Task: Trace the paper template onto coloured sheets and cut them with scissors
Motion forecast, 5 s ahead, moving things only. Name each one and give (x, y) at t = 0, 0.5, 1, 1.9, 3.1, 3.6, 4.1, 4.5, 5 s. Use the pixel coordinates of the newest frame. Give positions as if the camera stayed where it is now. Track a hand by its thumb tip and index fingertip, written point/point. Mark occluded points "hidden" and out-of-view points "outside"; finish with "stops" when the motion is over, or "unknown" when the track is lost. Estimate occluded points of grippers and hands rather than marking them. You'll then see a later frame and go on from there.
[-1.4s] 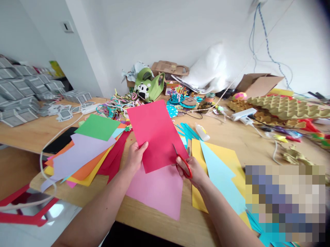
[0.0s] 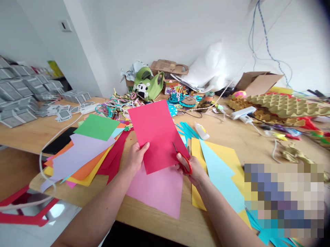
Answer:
large red paper sheet: (157, 136) (157, 136) (156, 135) (159, 148) (161, 151) (163, 153) (163, 153) (164, 153) (156, 142)
red-handled scissors: (181, 159) (181, 159) (181, 160) (199, 180) (198, 183) (197, 183) (195, 184) (193, 183) (193, 179)
left hand: (150, 143)/(149, 137) (151, 143)/(150, 138) (149, 142)/(148, 137) (148, 149)/(150, 145) (151, 151)/(153, 146) (152, 152)/(155, 147) (153, 153)/(156, 148) (153, 152)/(156, 148) (148, 145)/(148, 141)
right hand: (176, 153)/(178, 162) (176, 153)/(179, 162) (176, 156)/(178, 166) (190, 183)/(198, 185) (186, 184)/(197, 186) (185, 186)/(198, 185) (183, 186)/(195, 187) (181, 185)/(195, 184) (184, 180)/(197, 183)

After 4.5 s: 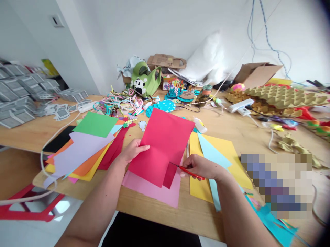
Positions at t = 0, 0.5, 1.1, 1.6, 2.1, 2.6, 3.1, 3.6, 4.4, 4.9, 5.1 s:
large red paper sheet: (162, 147) (154, 137) (139, 127) (135, 125) (132, 125) (132, 125) (131, 125) (133, 125) (157, 135) (239, 144) (233, 169)
small red paper rectangle: hidden (168, 176) (168, 176) (165, 184) (163, 160) (164, 161) (160, 144) (174, 134) stops
left hand: (151, 146)/(154, 142) (146, 140)/(147, 136) (136, 132)/(134, 129) (134, 132)/(132, 128) (132, 131)/(130, 128) (132, 132)/(131, 128) (131, 131)/(129, 128) (133, 132)/(131, 128) (150, 144)/(153, 141) (147, 138)/(147, 140) (146, 136)/(146, 139)
right hand: (179, 176)/(192, 175) (182, 171)/(194, 174) (191, 171)/(190, 170) (165, 179)/(163, 179) (169, 152)/(169, 153) (160, 160)/(159, 150) (165, 140)/(167, 141) (183, 134)/(186, 135) (175, 144)/(176, 149) (250, 162)/(254, 163) (247, 180)/(245, 181)

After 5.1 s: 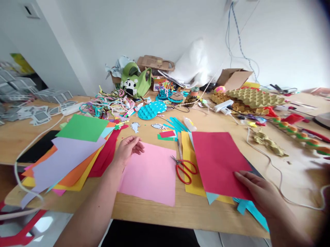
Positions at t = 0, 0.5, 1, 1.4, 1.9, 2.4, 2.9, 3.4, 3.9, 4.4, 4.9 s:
large red paper sheet: (222, 163) (210, 163) stops
red-handled scissors: (183, 167) (183, 167) (182, 165) (193, 158) (176, 169) (166, 170) (168, 170) (168, 170) (167, 170) (183, 159) (185, 151)
pink paper sheet: (150, 172) (150, 172) (150, 172) (150, 172) (154, 172) (153, 172) (150, 172) (150, 172) (150, 171) (145, 166) (151, 172)
left hand: (141, 138)/(140, 141) (141, 139)/(141, 141) (136, 135)/(135, 138) (140, 137)/(139, 143) (149, 184)/(154, 164) (146, 184)/(149, 167) (134, 161)/(132, 150) (135, 162)/(131, 152) (132, 165)/(130, 153) (131, 163)/(130, 153) (131, 171)/(132, 164)
right hand: (232, 172)/(231, 173) (196, 171)/(196, 172) (189, 171)/(189, 172) (197, 162)/(197, 166) (179, 167)/(177, 168) (173, 172)/(170, 173) (174, 173)/(170, 172) (173, 173)/(170, 172) (173, 173)/(169, 173) (183, 161)/(187, 164) (183, 153)/(186, 156)

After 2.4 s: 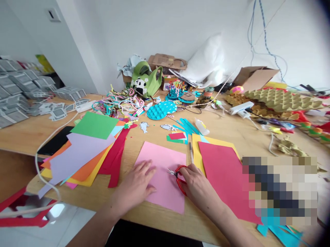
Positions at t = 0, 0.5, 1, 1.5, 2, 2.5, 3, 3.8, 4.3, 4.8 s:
red-handled scissors: (179, 177) (181, 178) (180, 178) (180, 177) (206, 172) (207, 162) (186, 161) (188, 162) (194, 160) (199, 155)
pink paper sheet: (162, 176) (160, 175) (159, 175) (159, 175) (155, 169) (160, 175) stops
white paper template: (144, 127) (144, 127) (144, 127) (144, 127) (144, 127) (144, 127) (144, 127) (145, 128) (156, 136) (184, 157)
left hand: (154, 187)/(158, 169) (142, 162)/(141, 150) (143, 163)/(139, 153) (141, 166)/(139, 153) (140, 164)/(138, 153) (139, 172)/(140, 165) (141, 134)/(143, 128) (142, 130)/(147, 124) (151, 135)/(154, 137) (174, 158)/(181, 159)
right hand: (183, 177)/(180, 178) (184, 178)/(179, 177) (183, 178)/(179, 177) (183, 178)/(178, 177) (196, 168)/(200, 171) (196, 159)/(199, 162) (181, 158)/(186, 165) (184, 162)/(183, 164) (184, 158)/(186, 162) (188, 154)/(190, 157)

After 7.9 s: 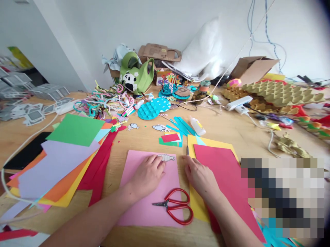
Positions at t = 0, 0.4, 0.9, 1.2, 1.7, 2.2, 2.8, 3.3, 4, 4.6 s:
pen: (188, 156) (191, 154) (196, 159) (202, 159) (194, 155) (172, 145) (169, 145) (168, 146) (168, 146) (172, 146)
right hand: (189, 165)/(185, 160) (191, 161)/(189, 157) (191, 160)/(195, 159) (200, 155)/(203, 158) (191, 150)/(189, 151) (168, 143)/(169, 147) (165, 145)/(167, 151) (164, 146)/(165, 151) (166, 145)/(167, 151) (169, 145)/(171, 150)

